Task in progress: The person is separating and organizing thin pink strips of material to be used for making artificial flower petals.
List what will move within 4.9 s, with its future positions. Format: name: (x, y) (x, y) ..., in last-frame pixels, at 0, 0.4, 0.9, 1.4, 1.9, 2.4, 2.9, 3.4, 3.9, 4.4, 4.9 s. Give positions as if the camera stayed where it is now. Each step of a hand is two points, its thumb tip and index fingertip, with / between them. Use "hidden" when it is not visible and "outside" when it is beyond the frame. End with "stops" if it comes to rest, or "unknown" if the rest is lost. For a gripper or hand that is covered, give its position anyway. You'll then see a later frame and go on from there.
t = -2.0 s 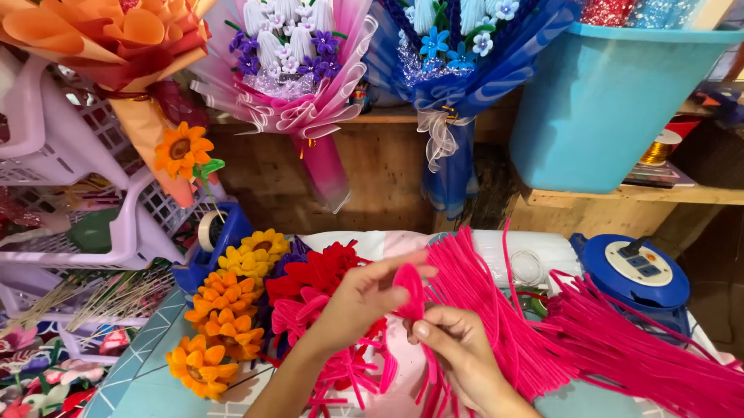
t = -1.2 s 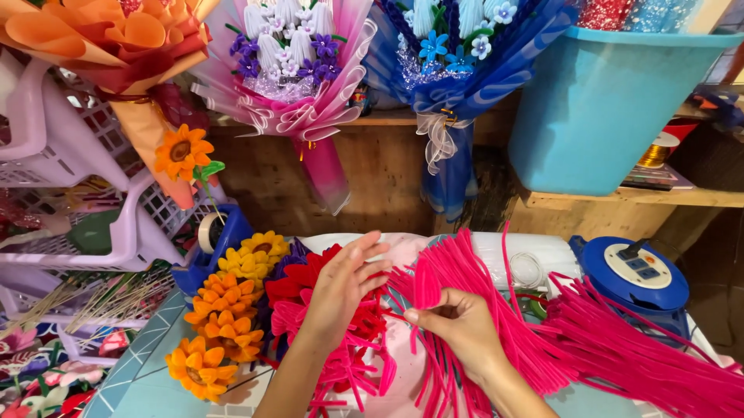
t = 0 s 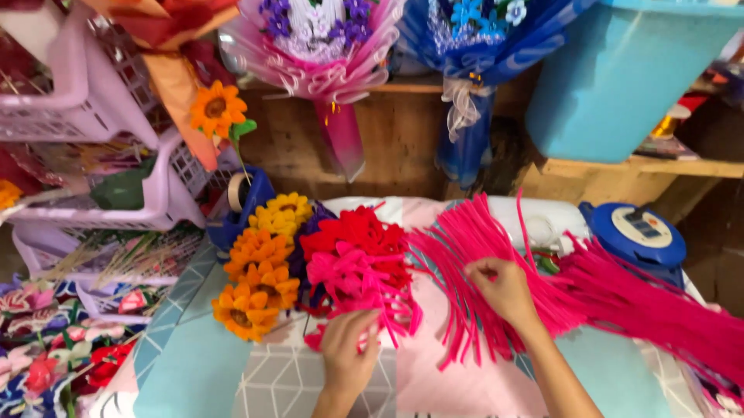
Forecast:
pink pipe-cleaner petal: (323, 338) (306, 353) stops
pink pipe cleaner: hidden hidden hidden (452, 251) (403, 279) (404, 248) (425, 296) (423, 286) (423, 279) (411, 273) (430, 288)
left hand: (373, 323)/(377, 312) (393, 306)/(403, 299) (376, 334)/(381, 322) (404, 261)/(408, 253) (365, 238)/(376, 230) (332, 236)/(341, 225) (413, 268)/(419, 259) (426, 274)/(426, 264) (420, 268)/(425, 261) (412, 260)/(416, 253) (438, 279)/(439, 270)
right hand: (471, 270)/(466, 271) (476, 255)/(470, 249) (462, 265)/(466, 265) (446, 252)/(443, 251) (411, 289)/(407, 289) (461, 261)/(462, 255) (446, 262)/(449, 251) (425, 277)/(430, 259) (426, 272)/(436, 262) (425, 270)/(429, 269) (434, 266)/(431, 265)

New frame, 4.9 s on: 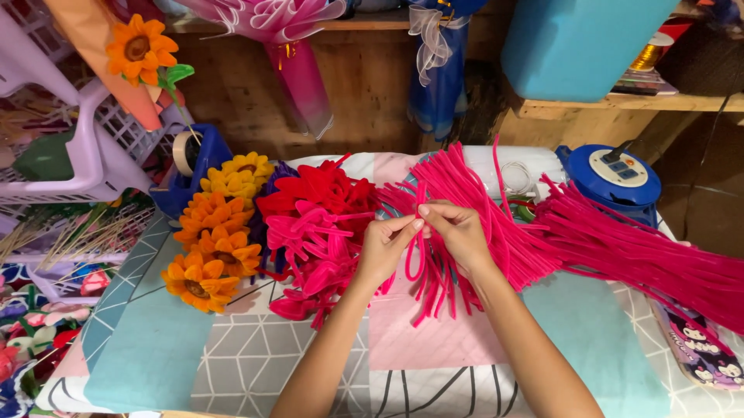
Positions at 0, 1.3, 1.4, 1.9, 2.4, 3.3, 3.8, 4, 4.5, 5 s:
pink pipe cleaner: (418, 232) (380, 211) (370, 206) (360, 200) (369, 208) (373, 205) (366, 201) (370, 199) (391, 211) (403, 221)
left hand: (427, 222)/(428, 212) (377, 196)/(384, 188) (363, 193)/(370, 185) (349, 190)/(355, 181) (364, 193)/(369, 184) (366, 192)/(372, 183) (355, 192)/(361, 181) (359, 195)/(366, 182) (401, 210)/(401, 202) (408, 217)/(410, 212)
right hand: (423, 208)/(418, 207) (395, 235)/(405, 208) (386, 246)/(400, 221) (392, 238)/(396, 225) (405, 229)/(397, 220) (395, 245)/(397, 230) (404, 236)/(401, 230) (410, 231)/(407, 228) (422, 229)/(410, 220) (412, 240)/(400, 235)

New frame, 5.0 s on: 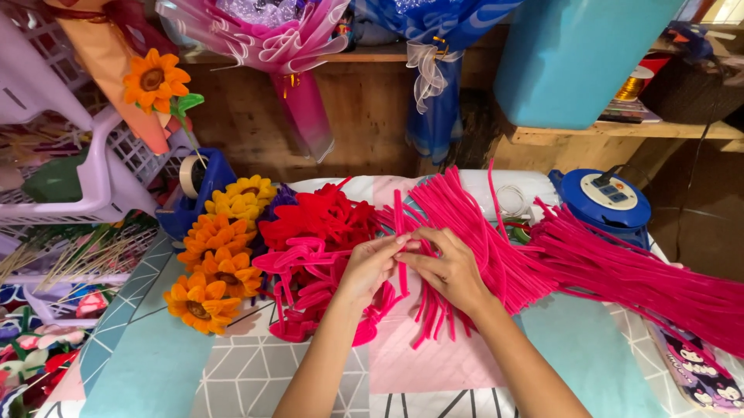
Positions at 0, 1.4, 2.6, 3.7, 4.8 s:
pink pipe cleaner: (401, 242) (397, 241) (396, 247) hidden (369, 233)
pink pipe cleaner: hidden hidden hidden (431, 263) (421, 231)
left hand: (406, 239)/(409, 233) (388, 226)/(395, 212) (393, 227)/(380, 204) (399, 244)/(415, 211) (383, 222)/(388, 212)
right hand: (410, 261)/(399, 256) (397, 262)/(402, 273) (404, 272)/(399, 262) (416, 264)/(415, 260) (422, 232)/(417, 220)

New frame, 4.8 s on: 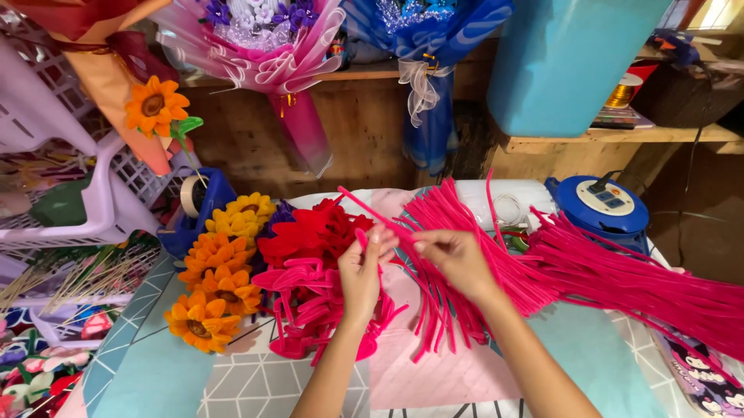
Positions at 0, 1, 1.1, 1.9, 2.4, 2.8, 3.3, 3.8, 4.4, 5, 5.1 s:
pink pipe cleaner: (365, 246) (337, 241) (360, 247) (387, 259) (342, 249) (333, 251) (377, 251) (388, 262) (391, 263) (379, 259) (376, 263)
pink pipe cleaner: (416, 243) (413, 245) (420, 269) (420, 275) (370, 244) (359, 245) (401, 262) (415, 258) (418, 275) (458, 312) (458, 312)
left hand: (378, 235)/(384, 225) (351, 229)/(353, 219) (376, 237)/(378, 227) (406, 250)/(404, 243) (357, 234)/(360, 225) (344, 232)/(345, 224) (405, 244)/(405, 237) (406, 263)/(404, 271) (415, 259)/(416, 265) (388, 240)/(398, 257) (376, 238)/(390, 251)
right hand: (417, 244)/(411, 232) (487, 206)/(485, 205) (469, 212)/(472, 205) (410, 254)/(427, 239) (393, 280)/(398, 261) (389, 275)/(393, 267) (398, 274)/(394, 267) (417, 245)/(419, 244) (439, 231)/(434, 224) (421, 273)/(416, 276) (421, 276)/(417, 279)

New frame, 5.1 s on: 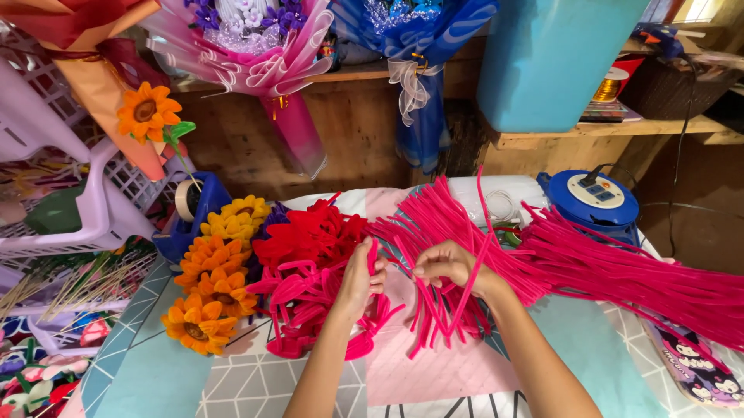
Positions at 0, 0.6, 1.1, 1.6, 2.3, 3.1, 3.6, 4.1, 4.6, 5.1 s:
pink pipe cleaner: (372, 261) (379, 263) (383, 268) (389, 297) (375, 288) (366, 302) (366, 297) (367, 299) (355, 286) (409, 271)
pink pipe cleaner: (453, 308) (460, 312) (456, 305) (437, 304) (394, 290) (383, 297) (384, 289) (387, 291) (375, 277) (433, 260)
left hand: (371, 237)/(385, 249) (386, 245)/(392, 242) (395, 254)/(399, 251) (415, 278)/(416, 278) (375, 285)/(379, 298) (361, 305)/(374, 314) (366, 306)/(370, 315) (367, 311)/(370, 318) (346, 299)/(344, 307) (408, 274)/(407, 278)
right hand: (417, 273)/(413, 276) (418, 281)/(414, 285) (413, 273)/(412, 278) (415, 240)/(409, 239) (386, 298)/(381, 274) (372, 307)/(368, 298) (373, 299)/(369, 293) (371, 303)/(367, 303) (388, 299)/(381, 261) (414, 258)/(410, 249)

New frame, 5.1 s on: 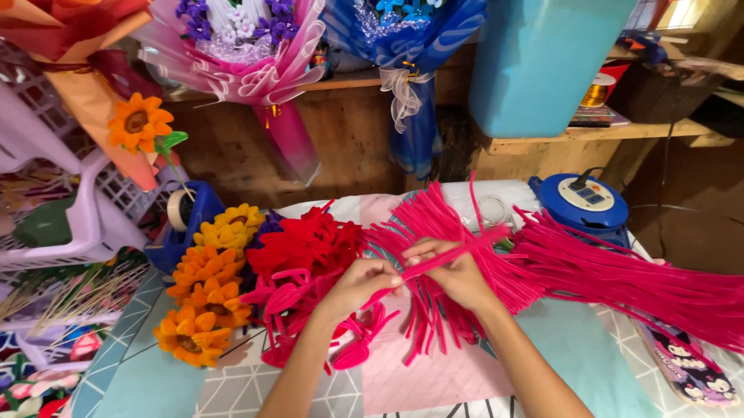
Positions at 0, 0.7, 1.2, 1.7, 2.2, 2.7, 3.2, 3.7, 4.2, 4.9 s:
pink pipe cleaner: (403, 278) (402, 271) (390, 279) (388, 292) (392, 267) (394, 265) (397, 263) (403, 260) (335, 243) (326, 246)
pink pipe cleaner: (428, 266) (424, 256) (417, 288) (411, 288) (399, 247) (399, 256) (389, 241) (387, 234) (404, 191) (408, 197)
left hand: (403, 280)/(402, 284) (393, 280)/(394, 284) (387, 281)/(386, 293) (386, 297)/(383, 305) (389, 276)/(383, 278) (391, 273)/(391, 272) (399, 273)/(400, 265) (416, 271)/(411, 264) (383, 238)/(382, 236) (382, 239)/(378, 238)
right hand: (409, 264)/(404, 255) (418, 268)/(412, 260) (409, 286)/(393, 278) (400, 296)/(386, 291) (401, 269)/(402, 275) (396, 264)/(403, 266) (397, 262)/(399, 260) (404, 256)/(414, 260) (410, 257)/(409, 254) (414, 257)/(413, 260)

